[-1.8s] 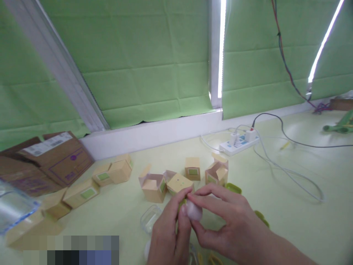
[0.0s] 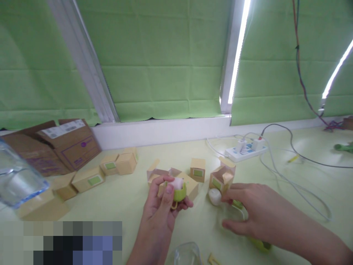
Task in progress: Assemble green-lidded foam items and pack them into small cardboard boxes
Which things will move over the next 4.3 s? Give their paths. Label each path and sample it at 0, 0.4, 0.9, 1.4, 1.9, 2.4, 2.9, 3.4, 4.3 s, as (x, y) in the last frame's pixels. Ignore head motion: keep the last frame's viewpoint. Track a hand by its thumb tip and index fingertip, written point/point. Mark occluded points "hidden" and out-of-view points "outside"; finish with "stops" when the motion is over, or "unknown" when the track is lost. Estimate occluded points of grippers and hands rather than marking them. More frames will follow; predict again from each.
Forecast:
green lid with yellow loop: (180, 194) (186, 200) (191, 200) (193, 193) (200, 198) (200, 196) (199, 209) (198, 213) (207, 205)
pinkish-white foam piece: (176, 184) (197, 195) (202, 197) (203, 193) (210, 195) (211, 195) hidden hidden hidden
clear plastic container: (232, 216) (215, 195) (210, 197) (208, 193) (213, 198) (214, 196) (210, 215) (209, 218) (204, 220)
left hand: (173, 183)/(172, 182) (201, 203)/(186, 190) (207, 209)/(190, 192) (197, 202)/(190, 181) (197, 201)/(194, 186) (193, 200)/(196, 185) (191, 199)/(191, 203) (188, 200)/(188, 204) (204, 221)/(204, 201)
right hand: (228, 220)/(221, 206) (220, 179)/(208, 181) (210, 189)/(199, 185) (205, 200)/(201, 180) (204, 202)/(198, 182) (201, 210)/(198, 183) (201, 230)/(193, 204) (197, 233)/(191, 210) (204, 215)/(207, 202)

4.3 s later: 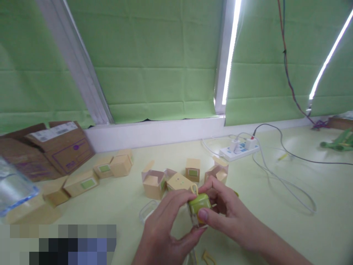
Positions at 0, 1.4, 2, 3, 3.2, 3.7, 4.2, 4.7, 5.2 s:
green lid with yellow loop: (200, 204) (200, 210) (204, 206) (207, 196) (226, 166) (239, 159) (248, 196) (226, 197) (216, 189)
clear plastic container: (197, 219) (200, 223) (202, 217) (203, 205) (216, 169) (227, 160) (230, 196) (211, 198) (202, 191)
small tan cardboard box: (217, 174) (217, 174) (217, 174) (217, 174) (213, 175) (203, 177) (189, 180) (194, 197) (194, 206)
left hand: (198, 220)/(197, 200) (174, 196)/(180, 190) (170, 196)/(177, 195) (183, 196)/(189, 188) (195, 183)/(200, 177) (220, 174)/(222, 169) (192, 191)/(193, 161) (188, 212)/(194, 181) (196, 212)/(192, 180)
right hand: (197, 214)/(200, 201) (203, 226)/(193, 205) (210, 197)/(205, 194) (209, 211)/(199, 188) (220, 177)/(223, 155) (232, 164)/(240, 148) (249, 215)/(241, 176) (218, 212)/(216, 183) (203, 205)/(214, 177)

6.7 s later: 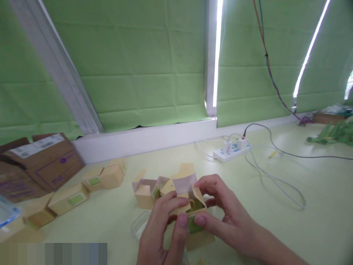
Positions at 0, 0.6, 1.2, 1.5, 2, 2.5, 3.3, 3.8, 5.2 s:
small tan cardboard box: (194, 219) (196, 227) (195, 229) (198, 227) (197, 223) (217, 173) (223, 177) stops
clear plastic container: (140, 226) (140, 226) (140, 226) (140, 226) (140, 226) (140, 226) (140, 226) (144, 228) (187, 205)
yellow loop strap: hidden hidden hidden hidden hidden outside outside outside (198, 202)
left hand: (181, 213)/(187, 206) (181, 214)/(184, 204) (177, 217)/(190, 212) (179, 221)/(194, 214) (186, 225)/(199, 215) (176, 214)/(181, 202) (148, 212)/(150, 209) (150, 225)/(147, 216) (189, 219)/(182, 195)
right hand: (195, 220)/(193, 191) (195, 234)/(192, 208) (194, 232)/(190, 200) (195, 233)/(190, 200) (199, 220)/(199, 218) (217, 170)/(215, 160) (206, 206)/(197, 206) outside (199, 207)/(196, 203)

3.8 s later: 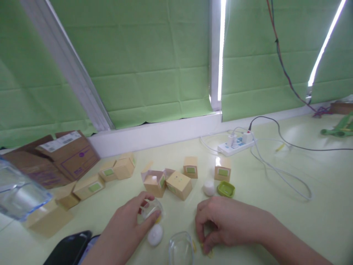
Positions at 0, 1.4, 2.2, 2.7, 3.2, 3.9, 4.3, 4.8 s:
clear plastic container: (151, 211) (186, 190) (192, 208) stops
yellow loop strap: (207, 250) (197, 188) (198, 181) hidden hidden (192, 192) (192, 195) (195, 195)
green plastic lid: (243, 220) (243, 220) (243, 220) (243, 220) (244, 219) (183, 193) (188, 197) (190, 199)
left hand: (157, 209)/(154, 202) (190, 204)/(184, 184) (194, 218)/(195, 197) (189, 198)/(194, 198) (241, 223)/(246, 222) (181, 204)/(186, 184) (186, 204)/(192, 182) (189, 204)/(193, 185)
right hand: (206, 253)/(203, 247) (199, 193)/(196, 190) (203, 181)/(195, 182) (218, 165)/(214, 173) (219, 164)/(212, 166) (194, 197)/(191, 191) (194, 197)/(194, 197) (193, 197)/(193, 197)

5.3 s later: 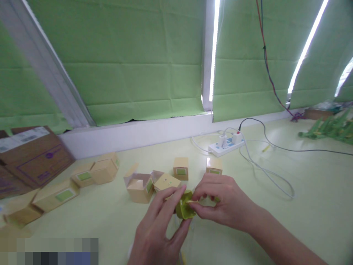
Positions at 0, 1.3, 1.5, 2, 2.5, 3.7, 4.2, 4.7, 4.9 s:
yellow loop strap: (189, 203) hidden hidden hidden hidden (176, 209) (177, 214) hidden hidden
green plastic lid: (185, 205) (188, 208) (187, 209) (184, 207) (185, 203) (190, 207) (188, 211) (160, 195) (162, 195)
left hand: (181, 215)/(185, 189) (183, 216)/(188, 194) (183, 216)/(188, 193) (189, 219)/(187, 194) (186, 207)/(180, 191) (178, 205)/(173, 194) (192, 223)/(187, 196) (160, 193)/(163, 181) (162, 195)/(163, 181)
right hand: (191, 204)/(195, 206) (190, 209)/(190, 213) (191, 207)/(190, 212) (185, 209)/(185, 212) (188, 205)/(182, 201) (190, 196)/(198, 210) (186, 201)/(194, 217) (199, 200)/(192, 192) (207, 196)/(194, 190)

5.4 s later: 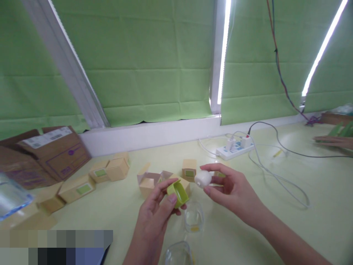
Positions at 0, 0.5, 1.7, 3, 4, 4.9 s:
green plastic lid: (178, 194) (185, 195) (184, 195) (197, 210) (199, 211) (187, 200)
white foam piece: (203, 179) (195, 191) (193, 192) (192, 201) (195, 202) (196, 194)
left hand: (178, 192)/(176, 182) (193, 201)/(185, 186) (189, 197)/(183, 192) (183, 196)/(185, 183) (186, 195)/(187, 184) (194, 206)/(189, 183)
right hand: (204, 190)/(200, 172) (197, 196)/(192, 183) (193, 203)/(188, 185) (192, 205)/(182, 194) (194, 208)/(184, 194) (194, 205)/(190, 186)

